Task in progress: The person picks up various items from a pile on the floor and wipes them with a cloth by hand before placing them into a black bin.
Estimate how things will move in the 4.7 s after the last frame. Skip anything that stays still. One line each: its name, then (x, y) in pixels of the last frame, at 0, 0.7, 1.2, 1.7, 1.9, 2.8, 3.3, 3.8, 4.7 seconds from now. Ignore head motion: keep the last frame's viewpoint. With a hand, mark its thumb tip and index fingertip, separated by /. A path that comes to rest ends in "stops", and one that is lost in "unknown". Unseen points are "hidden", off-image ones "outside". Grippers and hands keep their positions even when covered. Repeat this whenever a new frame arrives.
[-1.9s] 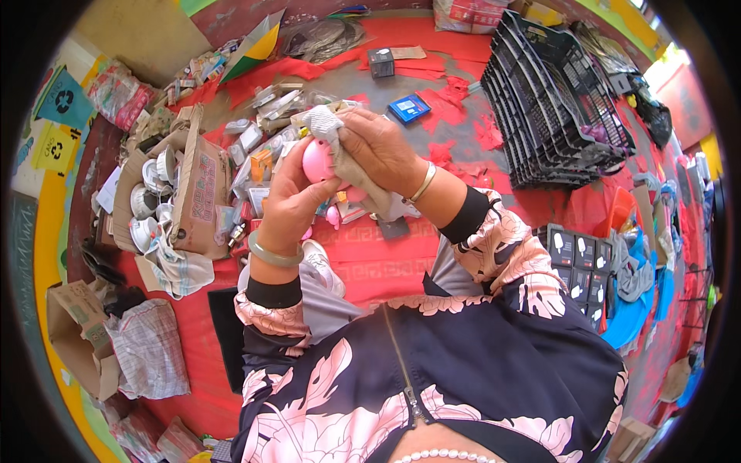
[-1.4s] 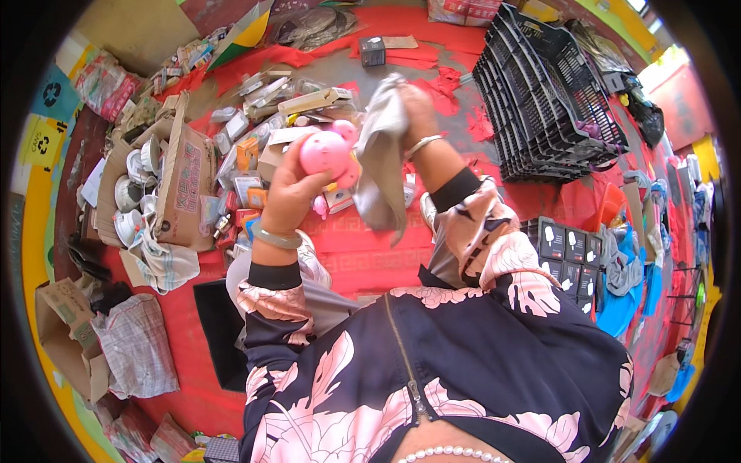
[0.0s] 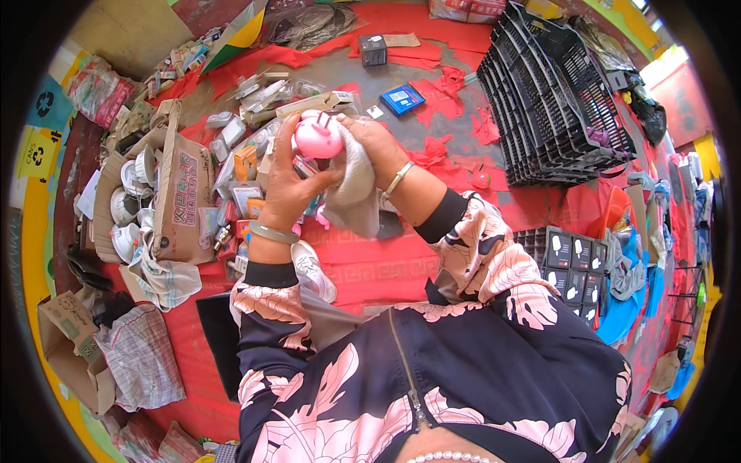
grey wiping cloth: (352, 185) (362, 128) (373, 203) (304, 144) (314, 154) (330, 131) (354, 152) (376, 116) (376, 160)
pink bear-shaped night light: (318, 137) (310, 148) (336, 172) (323, 177) (318, 180) (334, 159) (347, 170) (304, 150) (345, 166)
left hand: (337, 168)/(304, 117) (319, 164)/(311, 138) (347, 191)/(343, 157) (338, 181)/(337, 160) (342, 188)/(341, 165) (346, 173)/(311, 129) (359, 182)/(323, 132) (293, 148)/(302, 137) (327, 153)/(342, 146)
right hand: (342, 115)/(327, 124) (375, 91)/(355, 98) (333, 141)/(336, 138) (317, 169)/(308, 150) (327, 162)/(328, 155) (345, 132)/(333, 128) (355, 139)/(350, 129) (403, 90)/(393, 86) (381, 101)/(369, 105)

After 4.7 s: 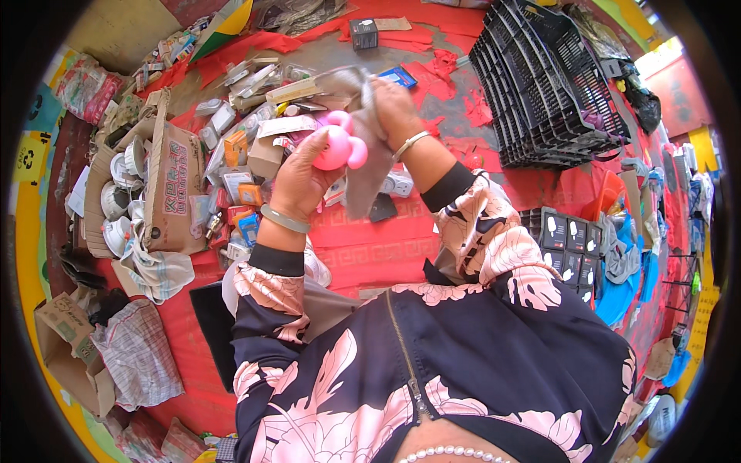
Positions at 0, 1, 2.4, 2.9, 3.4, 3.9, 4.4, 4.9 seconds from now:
grey wiping cloth: (366, 139) (369, 164) (430, 142) (429, 139) (414, 99) (345, 138) (394, 127) (385, 117)
pink bear-shaped night light: (335, 145) (170, 270) hidden hidden hidden hidden hidden hidden
pink bear-shaped night light: (315, 200) (315, 200) (315, 200) (323, 202) (332, 149) (342, 145) (354, 141) (362, 150)
left hand: (316, 132)/(331, 126) (164, 283)/(163, 269) (324, 202)/(311, 212) (323, 200)/(323, 204) (310, 144)/(335, 138) (351, 150)/(381, 152) (344, 145)/(352, 134) (386, 164)/(349, 126)
right hand: (369, 81)/(357, 85) (356, 121)/(358, 129) (453, 100)/(442, 104) (455, 96)/(444, 98) (447, 87)/(416, 94) (350, 148)/(356, 138) (437, 82)/(403, 86) (384, 111)/(376, 107)

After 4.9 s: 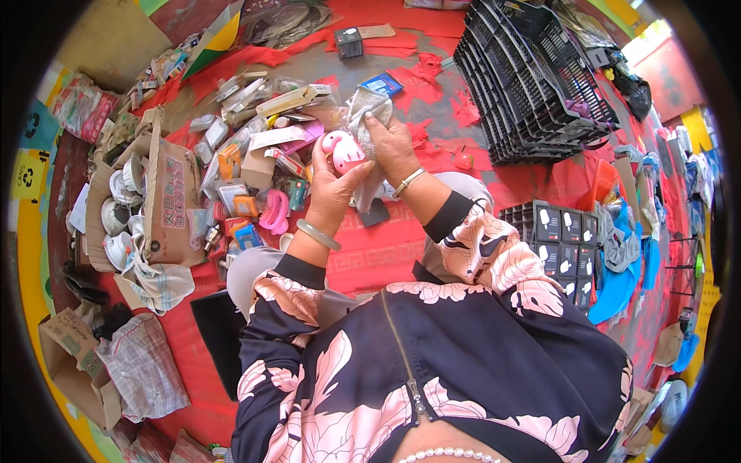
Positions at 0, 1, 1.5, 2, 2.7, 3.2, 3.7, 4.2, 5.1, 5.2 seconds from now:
grey wiping cloth: (368, 122) (380, 152) (356, 134) (327, 158) (369, 145) (383, 176) (353, 135) (315, 181) (335, 149) (335, 149)
pink bear-shaped night light: (345, 153) (347, 159) (361, 186) (353, 180) (342, 172) (336, 171) (338, 176) (306, 148) hidden hidden
left hand: (369, 166)/(334, 132) (357, 174)/(346, 142) (369, 192)/(364, 160) (357, 186)/(352, 171) (350, 180)/(349, 162) (330, 164)/(340, 150) (332, 161)/(339, 150) (291, 150)/(307, 139) (353, 167)/(314, 128) (353, 167)/(313, 128)
right hand: (367, 115)/(359, 112) (389, 95)/(371, 112) (353, 139)/(352, 139) (337, 162)/(330, 156) (362, 128)/(352, 138) (362, 135)/(357, 131) (344, 149)/(347, 142) (339, 192)/(327, 185) (332, 170)/(331, 126) (332, 170)/(331, 126)

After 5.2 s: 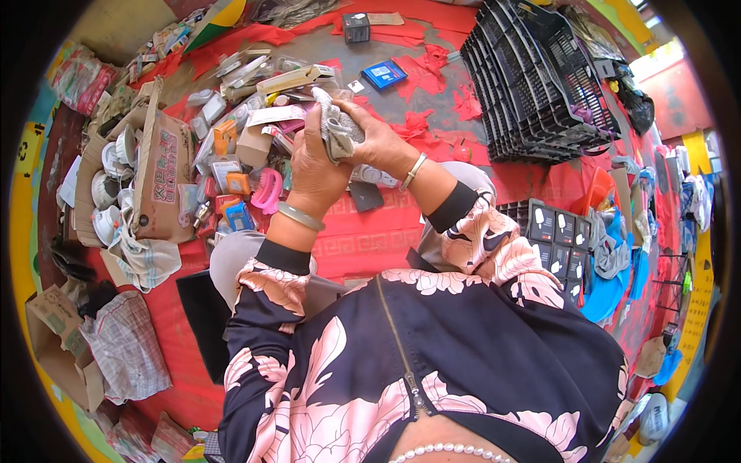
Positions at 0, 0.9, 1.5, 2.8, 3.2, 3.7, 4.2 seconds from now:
grey wiping cloth: (337, 127) (372, 135) (388, 138) (387, 130) (374, 137) (358, 146) (352, 145)
pink bear-shaped night light: hidden (193, 174) (235, 334) (234, 327) stops
pink scrub brush with loop handle: (269, 190) (269, 190) (269, 190) (265, 187) (225, 170) (202, 105) (243, 112)
left hand: (354, 147)/(316, 103) (220, 178)/(175, 167) (241, 331)/(239, 333) (271, 201)/(267, 201) (208, 185)/(220, 181) (190, 136)/(211, 114) (257, 125)/(285, 109)
right hand: (333, 148)/(334, 103) (397, 91)/(387, 97) (409, 100)/(400, 102) (408, 104)/(398, 102) (391, 108)/(380, 108) (372, 116)/(359, 114) (364, 120)/(353, 120)

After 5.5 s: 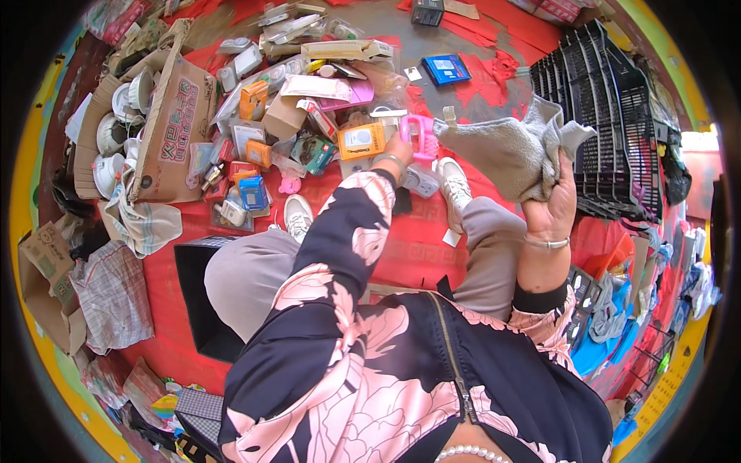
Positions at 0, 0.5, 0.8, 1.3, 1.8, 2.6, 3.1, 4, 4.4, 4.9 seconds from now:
grey wiping cloth: (521, 150) (504, 152) (501, 150) (475, 150) (502, 133) (400, 156) (450, 140) (430, 177) (386, 186) (438, 161)
pink bear-shaped night light: (289, 184) (289, 184) (291, 186) (326, 187) (351, 159) (365, 164) (377, 169) (393, 186) (381, 181) (367, 174)
pink scrub brush with loop handle: (419, 137) (444, 128) stops
left hand: (406, 145)/(404, 137) (315, 169)/(311, 166) (302, 192)/(279, 189) (334, 186)/(325, 192) (323, 154)/(358, 136) (386, 185)/(417, 175) (404, 184)/(363, 126) (415, 196)/(372, 138) (421, 226)/(427, 181) (389, 184)/(358, 144)
right hand: (561, 149)/(548, 132) (550, 144)/(533, 127) (542, 141)/(524, 126) (517, 137)/(499, 123) (541, 145)/(521, 119) (428, 170)/(408, 153) (487, 128)/(455, 113) (454, 136)/(433, 133) (390, 201)/(379, 159) (471, 131)/(445, 126)

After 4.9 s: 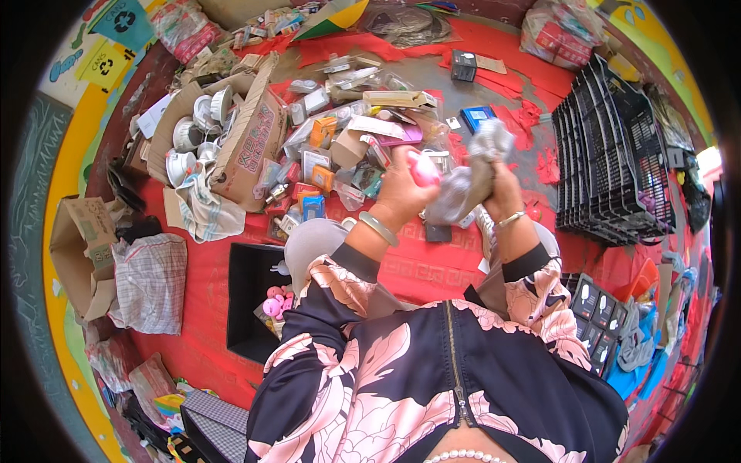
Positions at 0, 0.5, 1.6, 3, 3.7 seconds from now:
grey wiping cloth: (472, 176) (458, 157) (485, 166) (466, 199) (469, 197)
pink bear-shaped night light: (423, 169) (446, 189) (436, 175) (272, 336) (278, 346)
left hand: (437, 184)/(416, 153) (459, 204)/(443, 147) (412, 157)/(448, 166) (270, 326)/(270, 330) (339, 264)/(329, 258)
right hand: (495, 151)/(476, 149) (458, 178)/(451, 162) (499, 147)/(475, 148) (478, 166)/(472, 162) (478, 168)/(471, 168)

